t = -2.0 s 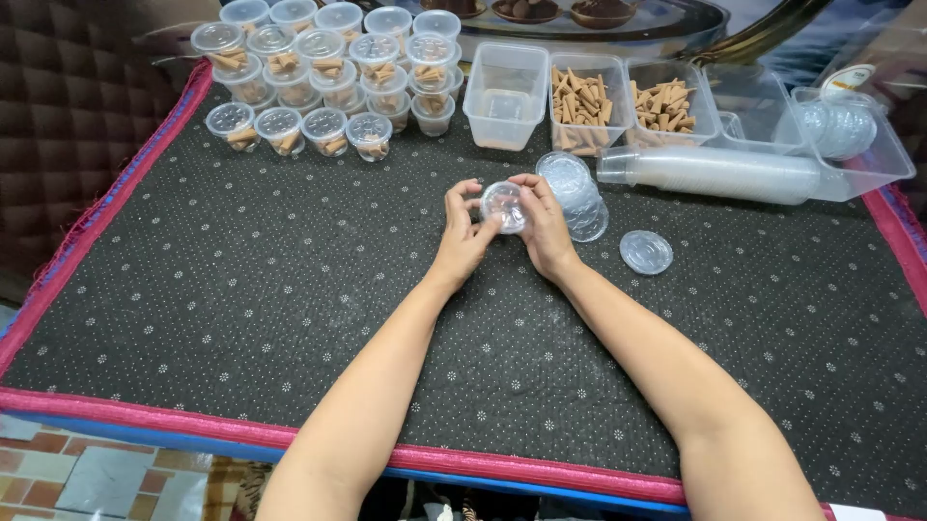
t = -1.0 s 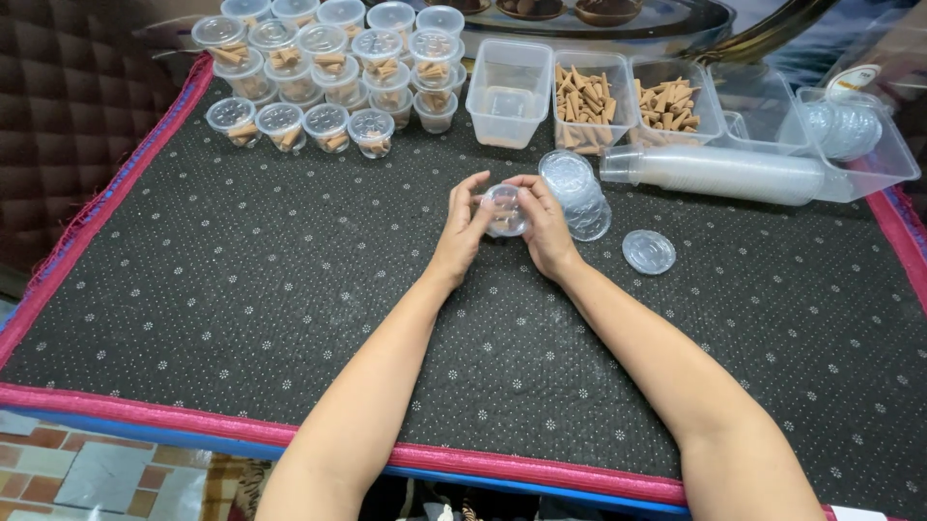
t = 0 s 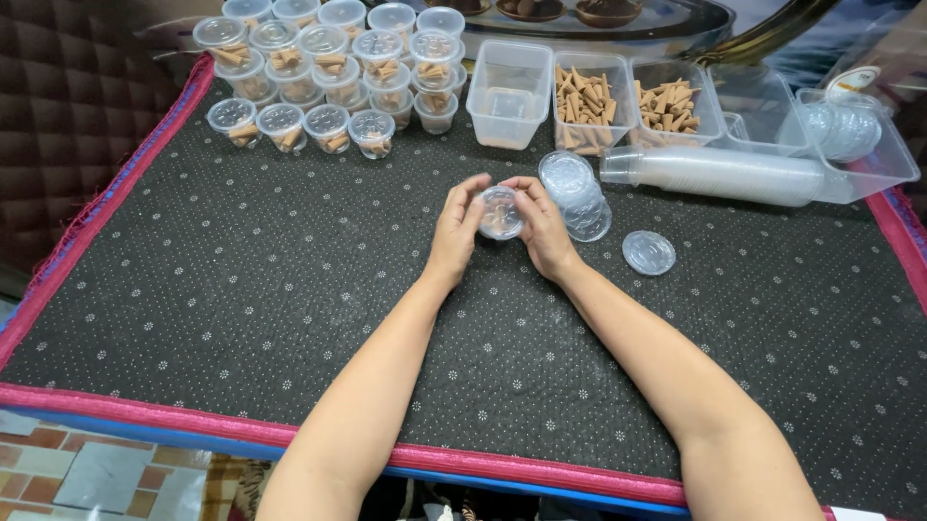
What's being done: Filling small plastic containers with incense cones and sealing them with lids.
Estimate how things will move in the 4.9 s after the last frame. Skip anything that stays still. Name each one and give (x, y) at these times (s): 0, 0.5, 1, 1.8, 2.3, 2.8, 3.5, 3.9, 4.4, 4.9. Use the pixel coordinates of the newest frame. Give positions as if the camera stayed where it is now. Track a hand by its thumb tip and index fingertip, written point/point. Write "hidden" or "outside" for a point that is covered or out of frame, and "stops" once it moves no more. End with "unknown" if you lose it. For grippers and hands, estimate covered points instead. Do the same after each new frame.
lidded clear plastic cup of incense cones: (500, 213) (500, 214) (498, 219) (505, 207) (505, 207) (504, 212) (502, 208) (501, 210) (503, 215) (483, 205)
left hand: (481, 198)/(491, 177) (479, 197)/(495, 186) (477, 199)/(495, 191) (507, 216)/(486, 185) (508, 209)/(488, 178) (492, 201)/(494, 181) (495, 209)/(482, 183) (493, 208)/(482, 180) (501, 209)/(484, 180) (461, 192)/(455, 193)
right hand: (518, 189)/(504, 183) (514, 192)/(503, 184) (514, 194)/(499, 188) (526, 187)/(512, 181) (524, 187)/(514, 179) (521, 188)/(506, 182) (523, 188)/(508, 179) (522, 188)/(509, 178) (524, 186)/(510, 177) (482, 217)/(489, 176)

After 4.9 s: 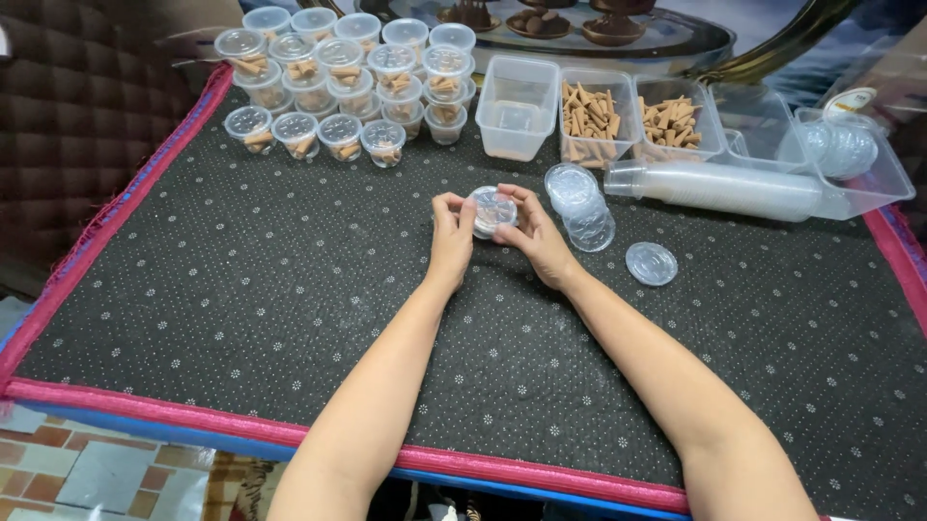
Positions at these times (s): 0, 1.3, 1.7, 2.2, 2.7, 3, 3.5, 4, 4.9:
lidded clear plastic cup of incense cones: (491, 213) (467, 180) (432, 155) (429, 151) (428, 147) stops
left hand: (470, 200)/(464, 201) (447, 195)/(450, 179) (414, 165)/(413, 152) (404, 163)/(407, 154) (405, 161)/(409, 151) (404, 160)/(408, 151) (416, 166)/(404, 156) (540, 200)/(546, 171) (611, 180)/(638, 137)
right hand: (491, 225)/(498, 185) (467, 192)/(487, 169) (436, 163)/(448, 145) (443, 154)/(452, 138) (445, 160)/(451, 138) (443, 163)/(451, 135) (456, 164)/(464, 139) (661, 154)/(653, 145) (660, 164)/(650, 163)

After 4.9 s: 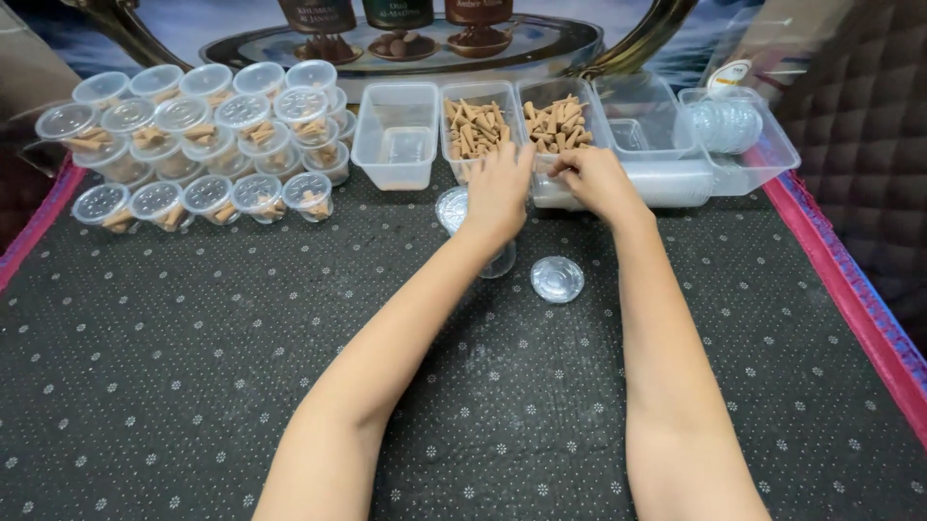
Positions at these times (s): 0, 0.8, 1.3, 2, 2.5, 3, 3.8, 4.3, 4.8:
small clear plastic cup: (542, 184) (419, 204) (422, 200) (421, 198) (425, 196) (439, 205) (427, 197) stops
brown incense cone: hidden hidden hidden hidden (459, 150) (432, 196) (425, 204) (425, 203) hidden
brown incense cone: hidden hidden hidden hidden hidden hidden hidden (471, 149) (423, 186)
left hand: (516, 197)/(530, 151) (438, 213)/(400, 177) (441, 211)/(404, 174) (441, 212)/(402, 172) (447, 209)/(406, 170) (466, 211)/(430, 171) (448, 212)/(407, 170) (450, 211)/(410, 169) (459, 211)/(416, 161)
right hand: (559, 174)/(550, 174) (482, 136)/(499, 146) (476, 139)/(497, 156) (465, 145)/(491, 173) (462, 154)/(459, 150) (440, 203)/(434, 203) (463, 146)/(487, 175) (474, 152)/(471, 145) (435, 192)/(419, 195)

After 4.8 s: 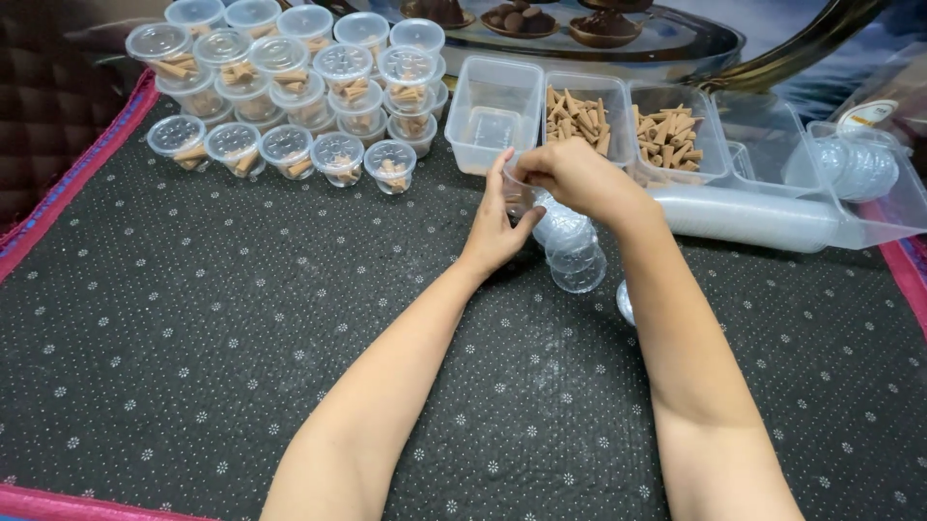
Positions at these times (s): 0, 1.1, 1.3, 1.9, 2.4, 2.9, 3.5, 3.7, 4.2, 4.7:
left hand: (547, 210)/(512, 147) (535, 212)/(501, 163) (534, 213)/(502, 162) (532, 212)/(500, 162) (544, 214)/(509, 160) (538, 219)/(515, 164) (531, 216)/(508, 163) stops
right hand: (530, 185)/(512, 186) (555, 141)/(560, 169) (563, 141)/(567, 165) (563, 137)/(579, 165) (523, 185)/(515, 161) (539, 162)/(534, 164) (554, 144)/(559, 164) (555, 138)/(562, 172) (568, 139)/(569, 147) (560, 135)/(565, 157)

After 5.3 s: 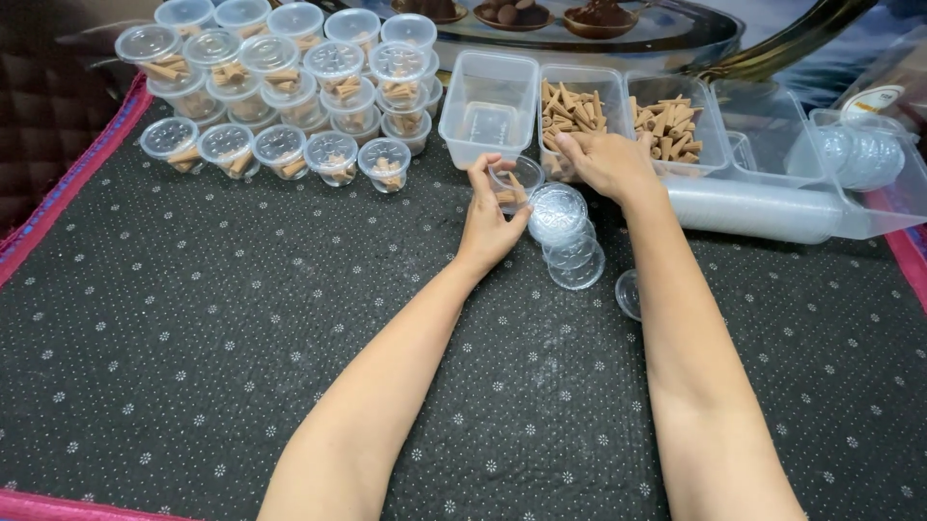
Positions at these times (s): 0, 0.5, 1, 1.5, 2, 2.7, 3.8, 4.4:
small clear plastic cup: (514, 184) (515, 185) (514, 184) (509, 184) (510, 182) (485, 242) (480, 253) (482, 251)
round clear plastic lid: (577, 265) (577, 265) (577, 265) (577, 265) (577, 265) (577, 265) (483, 248) (485, 245)
brown incense cone: hidden hidden (564, 137) (497, 163) (505, 177) hidden hidden hidden
left hand: (529, 211)/(500, 157) (529, 211)/(501, 157) (529, 209)/(499, 156) (532, 207)/(495, 152) (524, 206)/(493, 153) (505, 267)/(467, 215) (502, 275)/(477, 210) (511, 285)/(478, 237)
right hand: (559, 133)/(561, 148) (557, 133)/(562, 149) (570, 139)/(562, 139) (503, 159)/(500, 159) (560, 136)/(573, 148) (603, 255)/(604, 229) (500, 251)/(490, 245) (504, 238)/(510, 228)

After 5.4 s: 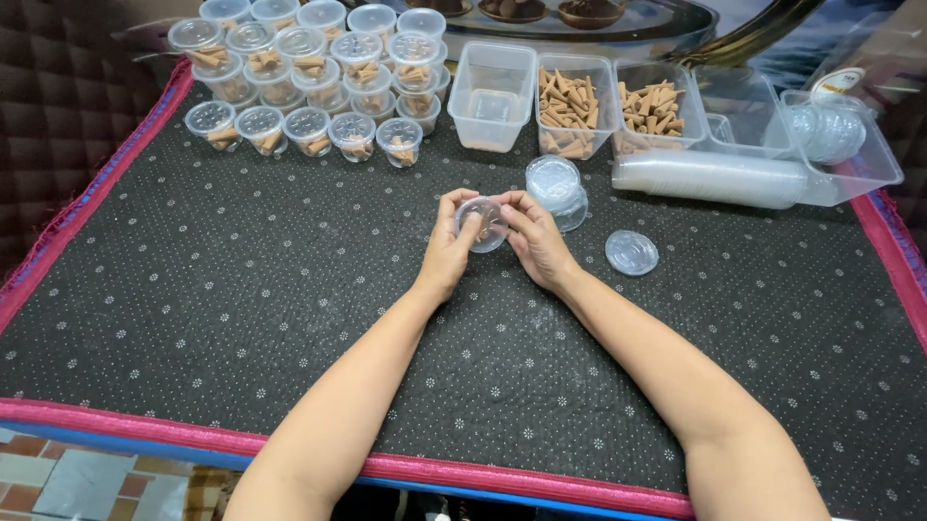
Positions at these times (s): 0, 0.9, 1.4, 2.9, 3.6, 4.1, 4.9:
small clear plastic cup: (481, 227) (476, 221) (474, 230) (492, 232) (497, 234) (499, 235) (492, 237)
round clear plastic lid: (481, 223) (476, 217) (474, 226) (491, 229) (496, 232) (498, 234) (491, 236)
left hand: (480, 215)/(478, 197) (462, 205)/(450, 186) (460, 205)/(470, 190) (474, 215)/(470, 209) (481, 218)/(476, 212) (491, 222)/(478, 207) (476, 216)/(477, 212)

